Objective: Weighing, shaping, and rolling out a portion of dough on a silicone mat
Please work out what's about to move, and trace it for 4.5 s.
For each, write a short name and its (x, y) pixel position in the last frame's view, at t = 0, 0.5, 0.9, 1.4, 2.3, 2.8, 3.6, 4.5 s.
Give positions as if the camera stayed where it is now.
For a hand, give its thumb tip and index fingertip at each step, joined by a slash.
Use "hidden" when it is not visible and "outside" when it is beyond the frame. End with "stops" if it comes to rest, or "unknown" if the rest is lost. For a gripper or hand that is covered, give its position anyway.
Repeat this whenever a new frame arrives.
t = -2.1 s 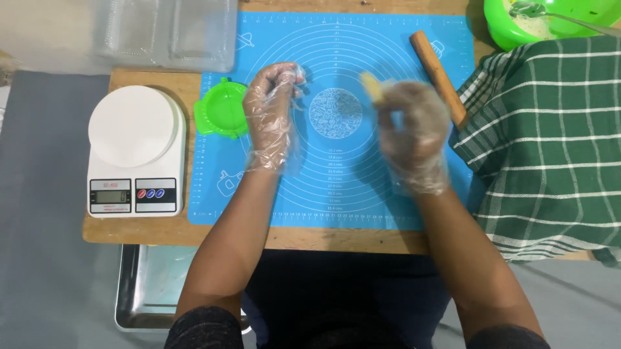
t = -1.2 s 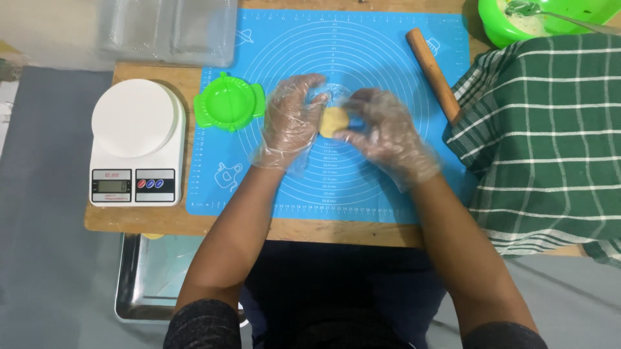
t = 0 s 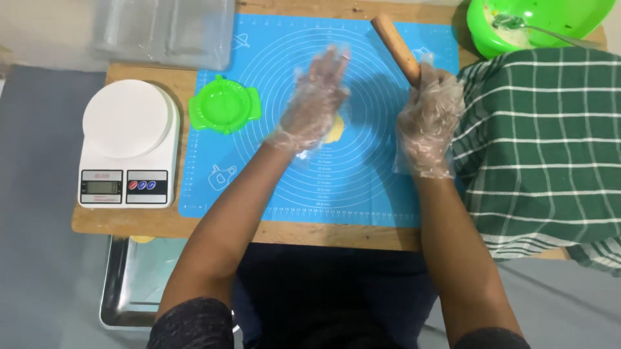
yellow dough piece: (334, 128) (322, 133) stops
wooden rolling pin: (412, 74) (350, 113) (338, 119) (333, 129) (338, 139) (337, 112) (339, 135) (339, 137)
left hand: (352, 96)/(350, 50) (287, 80)/(280, 53) (314, 111)/(303, 97) (299, 129)/(301, 101) (298, 143)/(292, 121) (311, 87)/(301, 56) (308, 137)/(307, 105) (313, 122)/(300, 85)
right hand: (416, 88)/(424, 59) (353, 114)/(341, 97) (355, 109)/(368, 85) (348, 130)/(367, 97) (368, 139)/(376, 111) (363, 85)/(375, 59) (360, 141)/(376, 102) (366, 112)/(385, 78)

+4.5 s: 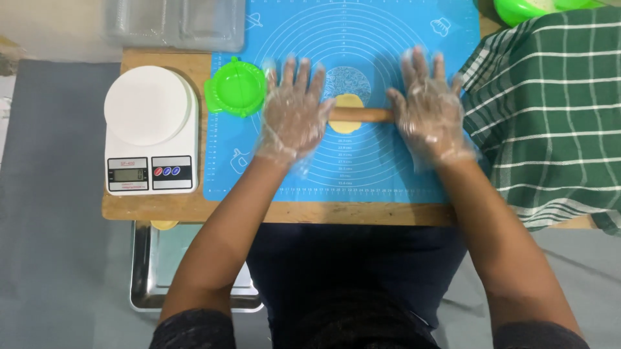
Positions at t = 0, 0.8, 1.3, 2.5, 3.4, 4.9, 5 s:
wooden rolling pin: (361, 114) (360, 117) (359, 135) (368, 117) (354, 133) (357, 143) (359, 132)
left hand: (334, 101)/(321, 63) (333, 113)/(323, 78) (322, 141)/(322, 111) (348, 116)/(345, 76) (324, 133)/(313, 102) (323, 148)/(322, 125) (328, 137)/(327, 108)
right hand: (389, 88)/(406, 52) (380, 105)/(393, 68) (383, 147)/(394, 110) (387, 99)/(402, 67) (382, 118)/(389, 89) (386, 147)/(393, 120) (389, 134)/(397, 107)

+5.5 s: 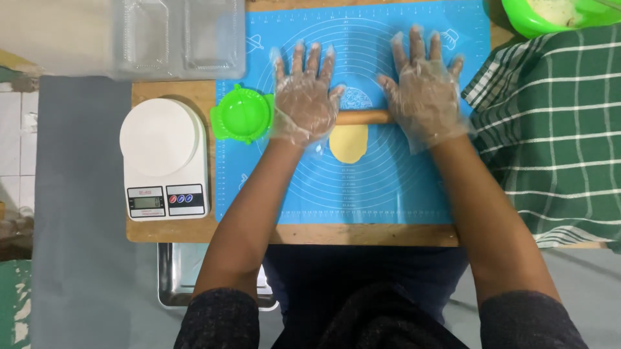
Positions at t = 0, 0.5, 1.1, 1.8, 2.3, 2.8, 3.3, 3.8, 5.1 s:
wooden rolling pin: (364, 117) (366, 135) (362, 170) (354, 119) (356, 126) (362, 151) (358, 178) (364, 129) (362, 171)
left hand: (345, 89)/(331, 49) (352, 127)/(339, 87) (329, 177)/(325, 152) (324, 83)/(305, 51) (337, 105)/(316, 68) (334, 159)/(337, 125) (329, 179)/(320, 154) (334, 91)/(315, 52) (327, 175)/(330, 152)
right hand: (379, 76)/(398, 36) (380, 117)/(397, 75) (388, 191)/(397, 155) (369, 75)/(385, 30) (368, 92)/(385, 46) (380, 158)/(396, 114) (380, 207)/(393, 165) (390, 79)/(411, 42) (390, 176)/(396, 144)

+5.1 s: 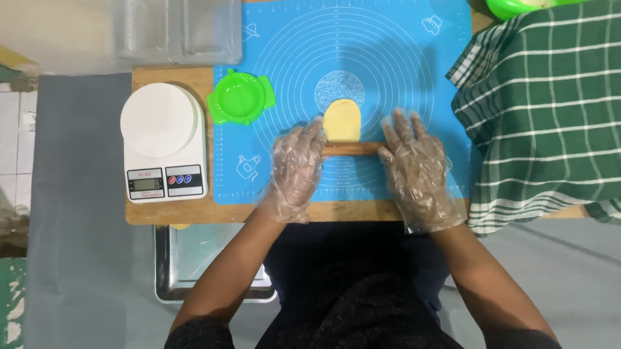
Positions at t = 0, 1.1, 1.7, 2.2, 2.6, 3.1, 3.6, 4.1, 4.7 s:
wooden rolling pin: (355, 148) (364, 127) (349, 127) (343, 100) (349, 130) (355, 136) (354, 91) (360, 118) (379, 126)
left hand: (322, 154)/(324, 131) (329, 132)/(340, 105) (320, 122)/(307, 86) (317, 77)/(303, 38) (326, 140)/(322, 100) (329, 132)/(323, 98) (332, 53)/(320, 19) (349, 119)/(336, 73) (279, 99)/(280, 82)
right hand: (381, 150)/(387, 122) (380, 141)/(397, 99) (369, 112)/(375, 81) (358, 60)/(373, 21) (367, 130)/(378, 90) (375, 141)/(389, 105) (367, 43)/(384, 7) (371, 121)/(383, 78) (406, 138)/(414, 130)

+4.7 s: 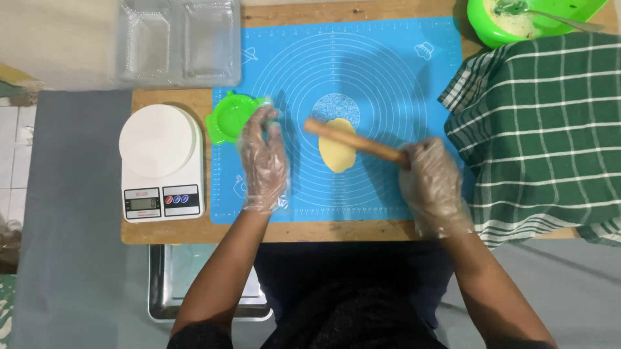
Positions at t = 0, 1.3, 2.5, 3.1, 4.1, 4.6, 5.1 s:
yellow dough piece: (338, 147) (353, 73) (342, 103) (340, 115) (336, 121) stops
wooden rolling pin: (374, 148) (425, 48) (421, 55) (423, 58) (346, 119) (348, 122) (350, 147)
left hand: (276, 126)/(277, 109) (343, 80)/(345, 80) (339, 74)/(336, 80) (323, 107)/(324, 104) (323, 100)/(317, 66) (329, 99)/(325, 68) (323, 148)/(311, 113)
right hand: (400, 160)/(407, 153) (394, 90)/(398, 81) (404, 69)/(406, 74) (406, 68)/(407, 70) (357, 116)/(360, 91) (364, 117)/(382, 80) (370, 158)/(372, 126)

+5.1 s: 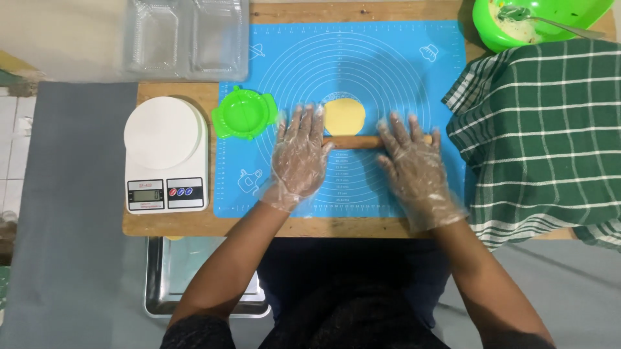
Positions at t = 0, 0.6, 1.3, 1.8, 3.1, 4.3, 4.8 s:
wooden rolling pin: (357, 142) (349, 103) (352, 128) (355, 127) (362, 140) (347, 115) (352, 135)
left hand: (331, 143)/(320, 108) (321, 77)/(304, 43) (327, 119)/(320, 86) (332, 111)/(328, 75) (338, 136)/(337, 102) (323, 96)/(320, 65) (326, 138)/(325, 104)
right hand: (377, 154)/(380, 123) (366, 60)/(377, 30) (374, 118)/(385, 88) (380, 118)/(396, 90) (382, 143)/(391, 111) (370, 94)/(386, 62) (377, 138)/(382, 107)

